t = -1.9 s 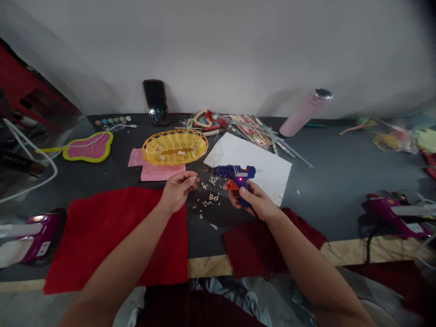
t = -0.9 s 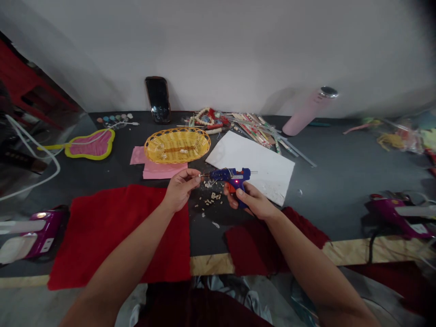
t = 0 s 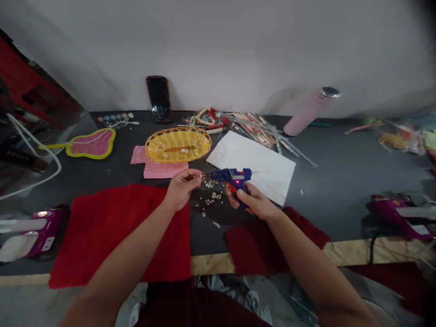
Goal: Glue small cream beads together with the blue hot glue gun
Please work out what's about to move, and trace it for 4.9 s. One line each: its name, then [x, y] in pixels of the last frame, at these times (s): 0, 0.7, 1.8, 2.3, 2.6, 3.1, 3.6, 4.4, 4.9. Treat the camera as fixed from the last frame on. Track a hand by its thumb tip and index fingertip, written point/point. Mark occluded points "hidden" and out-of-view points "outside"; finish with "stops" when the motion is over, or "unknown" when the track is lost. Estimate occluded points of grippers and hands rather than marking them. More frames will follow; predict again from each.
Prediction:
blue hot glue gun: [236, 177] [236, 177] [259, 162] [266, 165] [265, 170] stops
right hand: [238, 191]/[230, 192] [238, 191]/[231, 193] [267, 166]/[252, 175] [266, 171]/[275, 183] [232, 194]/[226, 192] [220, 187]/[217, 185] [223, 179]/[218, 178] [229, 178]/[230, 180] [220, 195]/[216, 195]

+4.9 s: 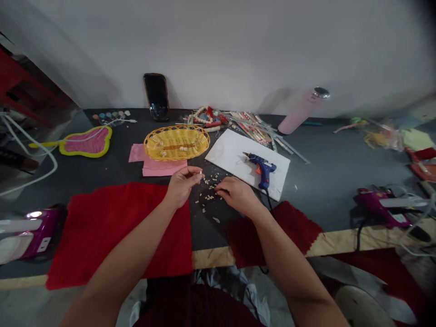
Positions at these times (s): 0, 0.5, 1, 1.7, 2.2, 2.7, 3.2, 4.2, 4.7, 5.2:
small cream bead cluster: [202, 173] [205, 175] [205, 175] [209, 182] [210, 184] [209, 181] [209, 183] [210, 183] [207, 178] [201, 175]
small cream bead: hidden hidden [206, 194] [212, 183] [212, 184] [212, 184] [211, 183] [212, 183] hidden hidden
left hand: [202, 177]/[201, 171] [205, 180]/[203, 173] [204, 180]/[203, 174] [210, 185]/[210, 180] [211, 186]/[211, 182] [210, 184]/[209, 180] [211, 186]/[211, 177] [210, 186]/[210, 181] [206, 181]/[205, 174] [199, 175]/[200, 170]
right hand: [219, 191]/[216, 191] [218, 191]/[214, 192] [212, 197]/[208, 199] [214, 183]/[219, 184] [214, 184]/[219, 186] [215, 183]/[217, 180] [214, 183]/[211, 184] [215, 184]/[212, 185] [220, 181]/[216, 181] [224, 182]/[235, 181]

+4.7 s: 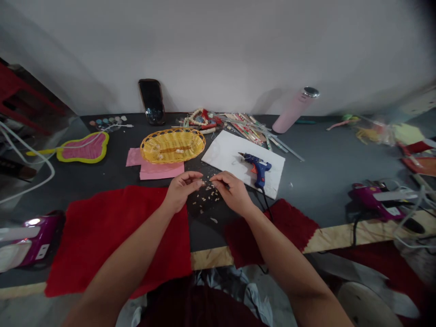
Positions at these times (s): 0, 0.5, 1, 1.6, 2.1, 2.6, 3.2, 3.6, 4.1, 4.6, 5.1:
small cream bead cluster: [203, 179] [196, 176] stops
left hand: [202, 182]/[201, 175] [195, 177]/[196, 172] stops
right hand: [215, 182]/[211, 182] [219, 182]/[230, 181] [218, 176]/[220, 183] [212, 187]/[210, 190] [214, 185]/[208, 183] [257, 173]/[265, 177] [235, 185]/[226, 187] [224, 201]/[216, 196] [233, 204]/[224, 201] [237, 187]/[238, 194] [240, 179]/[237, 168]

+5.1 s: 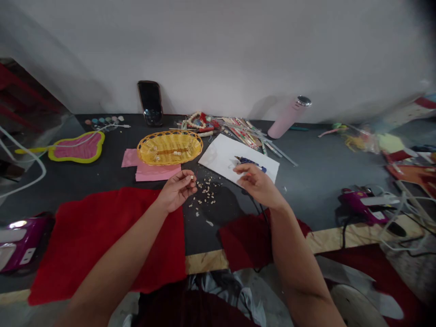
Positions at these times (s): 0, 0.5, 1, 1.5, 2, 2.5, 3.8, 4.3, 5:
blue hot glue gun: [253, 164] [253, 164] [256, 169] [256, 155] [231, 170] [224, 176] [224, 176] [223, 177] [255, 162]
right hand: [237, 183]/[234, 172] [256, 168]/[260, 173] [252, 177]/[261, 187] [253, 169]/[253, 167] [234, 182]/[223, 187] [229, 188]/[220, 192] [228, 189]/[221, 197] [229, 190]/[220, 193] [252, 167]/[251, 172]

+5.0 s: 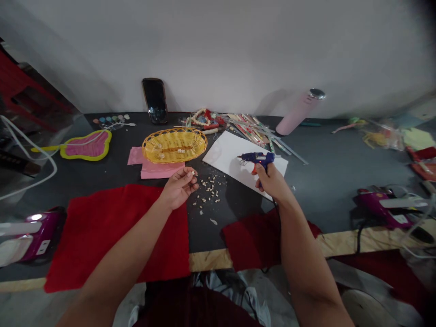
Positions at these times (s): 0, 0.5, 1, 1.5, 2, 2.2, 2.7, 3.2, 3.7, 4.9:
small cream bead cluster: [193, 172] [193, 172] [195, 173] [205, 183] [209, 190] [210, 190] [210, 190] [210, 190] [210, 192] [200, 177]
small cream bead: hidden hidden [214, 194] [217, 185] [211, 189] [212, 190] [212, 190] [213, 193] [212, 193] hidden
left hand: [193, 174]/[192, 172] [193, 175]/[192, 172] [194, 175]/[194, 172] [205, 185]/[204, 182] [210, 190]/[210, 186] [210, 190]/[210, 187] [210, 191]/[209, 187] [209, 190]/[208, 188] [210, 190]/[211, 180] [198, 177]/[199, 178]
right hand: [257, 164]/[256, 170] [268, 162]/[268, 166] [219, 199]/[213, 199] [220, 185]/[217, 185] [215, 190]/[212, 191] [215, 192]/[213, 191] [214, 192]/[213, 193] [215, 193]/[215, 190] [213, 196]/[210, 192] [237, 179]/[234, 168]

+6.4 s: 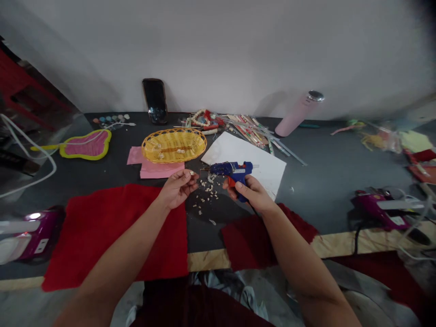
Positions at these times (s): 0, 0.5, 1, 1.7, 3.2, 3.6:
blue hot glue gun: [236, 171] [230, 174] [228, 175] [228, 176] [250, 158] [250, 158]
right hand: [237, 183]/[227, 186] [232, 187]/[224, 192] [230, 188]/[225, 195] [230, 189]/[224, 193] [242, 167]/[235, 159] [208, 175]/[204, 174]

